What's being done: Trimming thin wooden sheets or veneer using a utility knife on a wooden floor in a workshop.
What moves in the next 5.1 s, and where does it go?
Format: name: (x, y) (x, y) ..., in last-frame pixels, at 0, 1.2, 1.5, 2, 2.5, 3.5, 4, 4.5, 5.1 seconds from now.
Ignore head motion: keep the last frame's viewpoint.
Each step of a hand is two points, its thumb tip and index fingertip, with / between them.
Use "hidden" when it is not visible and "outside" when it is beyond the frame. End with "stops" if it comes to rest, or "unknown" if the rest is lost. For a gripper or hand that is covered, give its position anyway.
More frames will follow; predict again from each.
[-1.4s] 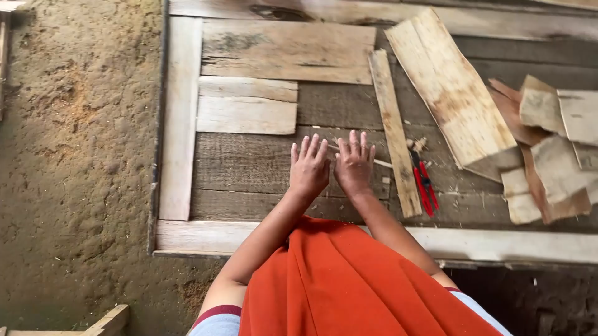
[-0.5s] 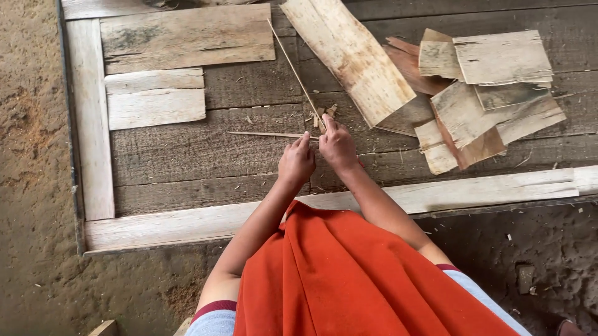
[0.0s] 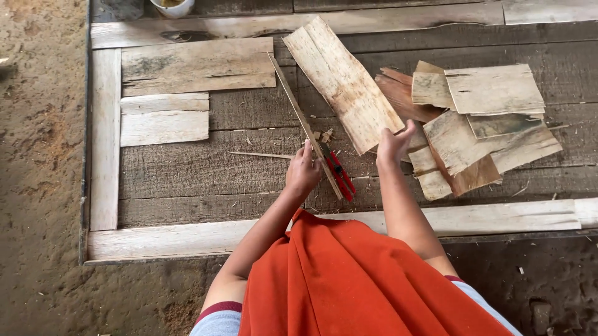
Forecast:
narrow wooden straightedge strip: (305, 126) (270, 94) stops
long pale veneer sheet: (343, 86) (306, 98) (293, 106) (291, 114) (295, 109) (312, 116) (300, 124) (272, 149) (271, 145)
left hand: (322, 161)/(310, 143) (300, 133)/(300, 121) (284, 119)/(281, 111) (277, 121)/(263, 107) (292, 143)/(288, 134) (291, 141)/(294, 133) (269, 138)/(272, 119) (284, 153)/(275, 139) (299, 175)/(287, 143)
right hand: (384, 131)/(408, 119) (334, 134)/(342, 118) (330, 138)/(333, 129) (329, 133)/(327, 129) (330, 136)/(330, 130) (336, 121)/(338, 122) (325, 134)/(328, 131) (299, 160)/(299, 166) (303, 152)/(304, 161)

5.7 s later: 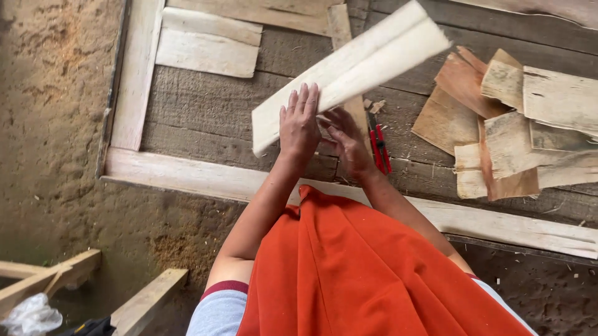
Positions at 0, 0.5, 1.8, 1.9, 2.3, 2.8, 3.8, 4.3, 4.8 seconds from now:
long pale veneer sheet: (348, 77) (378, 88) (544, 139) (551, 136) stops
long tan cracked veneer sheet: (556, 170) (556, 170) (556, 170) (556, 170) (521, 183) (490, 182) outside (534, 152) (409, 116)
short grey-stained veneer piece: (509, 145) (509, 145) (509, 145) (509, 145) (509, 145) (495, 135) (450, 127) (490, 121) (490, 121)
left hand: (311, 116)/(316, 85) (334, 125)/(322, 87) (442, 146)/(436, 139) (440, 158)/(433, 147) (449, 180)/(442, 164) (468, 153)/(452, 142) (436, 138)/(430, 133) (470, 164)/(468, 156) (381, 131)/(376, 129)
right hand: (327, 125)/(332, 104) (374, 129)/(380, 120) (545, 169)/(548, 164) (529, 175)/(533, 172) (495, 190)/(507, 191) (497, 192)/(503, 193) outside outside (511, 154)/(488, 157)

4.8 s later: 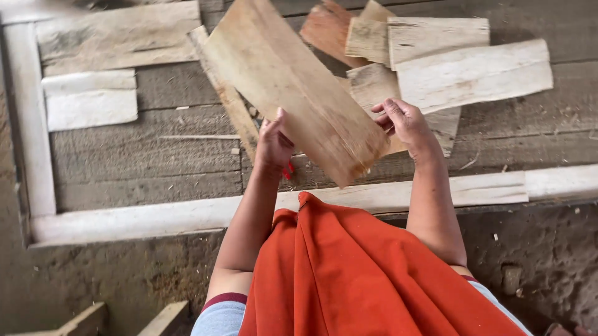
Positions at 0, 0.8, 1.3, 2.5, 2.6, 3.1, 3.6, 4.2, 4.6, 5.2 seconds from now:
red utility knife: (288, 170) (279, 136) (295, 126) (272, 127) (274, 122) (276, 124) (285, 124) (276, 114) (284, 110) (278, 144)
long tan cracked veneer sheet: (294, 91) (176, 117) (178, 108) (182, 123) (188, 125) (193, 132) (181, 130) stops
left hand: (279, 113)/(280, 113) (167, 136)/(173, 133) (169, 134)/(175, 131) (180, 144)/(188, 145) (182, 144)/(192, 146) (216, 142)/(216, 133) (243, 139)/(238, 114) (249, 143)/(251, 120) (249, 144)/(252, 119) (255, 140)/(258, 116)
right hand: (387, 98)/(375, 108) (281, 136)/(280, 116) (296, 123)/(302, 108) (261, 119)/(273, 111) (265, 117)/(273, 110) (269, 123)/(272, 116) (271, 119)/(284, 116) (270, 122)/(278, 113) (275, 115)/(290, 104) (274, 128)/(280, 123)

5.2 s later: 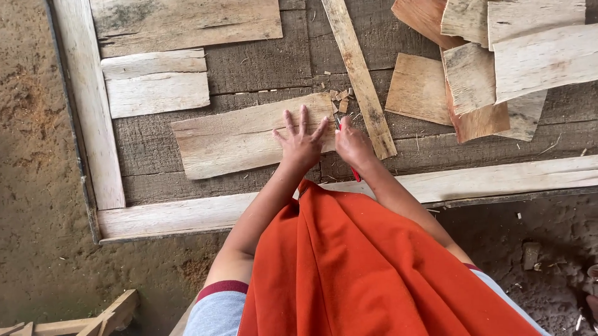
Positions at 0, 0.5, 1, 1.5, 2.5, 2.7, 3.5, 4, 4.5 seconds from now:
red utility knife: (347, 149) (353, 169) (350, 151) (359, 164) (355, 151) (358, 157) (363, 119) (367, 112) (361, 110)
long tan cracked veneer sheet: (254, 135) (253, 136) (254, 139) (254, 139) (254, 139) (254, 138) (271, 117) (276, 113) (267, 117)
left hand: (322, 144)/(325, 118) (322, 143)/(324, 117) (323, 146)/(325, 120) (322, 144)/(325, 120) (322, 145)/(325, 119) (322, 143)/(325, 118) (297, 129)/(278, 105) (302, 131)/(282, 106) (293, 137)/(275, 110)
right hand: (341, 131)/(344, 124) (344, 153)/(349, 140) (341, 132)/(346, 127) (349, 145)/(354, 134) (348, 133)/(351, 122) (343, 149)/(349, 140) (345, 107)/(354, 99) (353, 97)/(360, 93) (343, 100)/(350, 98)

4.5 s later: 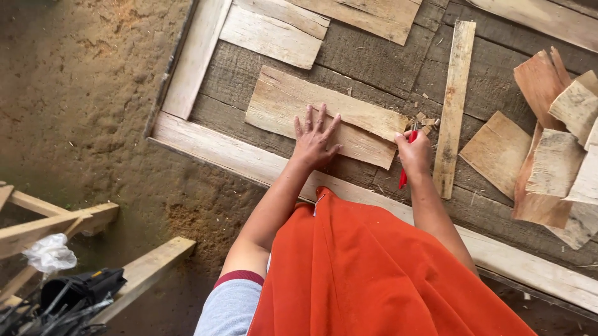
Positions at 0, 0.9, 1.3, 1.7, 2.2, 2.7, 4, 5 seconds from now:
red utility knife: (408, 154) (387, 115) (350, 101) (347, 93) stops
long tan cracked veneer sheet: (325, 117) (310, 103) (311, 101) (311, 99) (309, 98) stops
left hand: (340, 146)/(338, 115) (310, 102)/(305, 80) (306, 98)/(300, 76) (301, 90)/(291, 69) (297, 88)/(287, 70) (296, 88)/(285, 69) (296, 86)/(281, 64) unknown
right hand: (398, 138)/(403, 139) (378, 112)/(382, 105) (336, 114)/(348, 85) (337, 105)/(344, 79) (336, 102)/(342, 79) stops

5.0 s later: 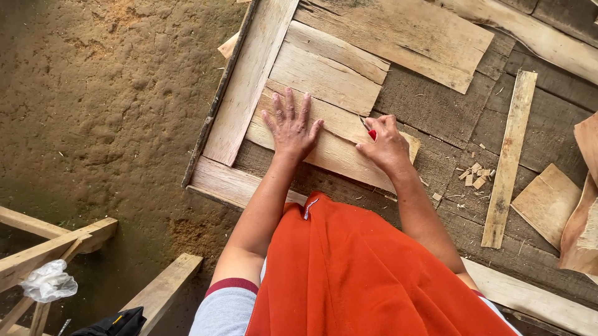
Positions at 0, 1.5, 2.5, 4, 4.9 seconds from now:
red utility knife: (373, 134) (366, 139) (375, 134) (368, 141) (382, 145)
right hand: (361, 148)/(368, 122) (357, 148)/(364, 125) (364, 140)/(369, 128) (357, 148)/(366, 134) (367, 152)/(377, 133)

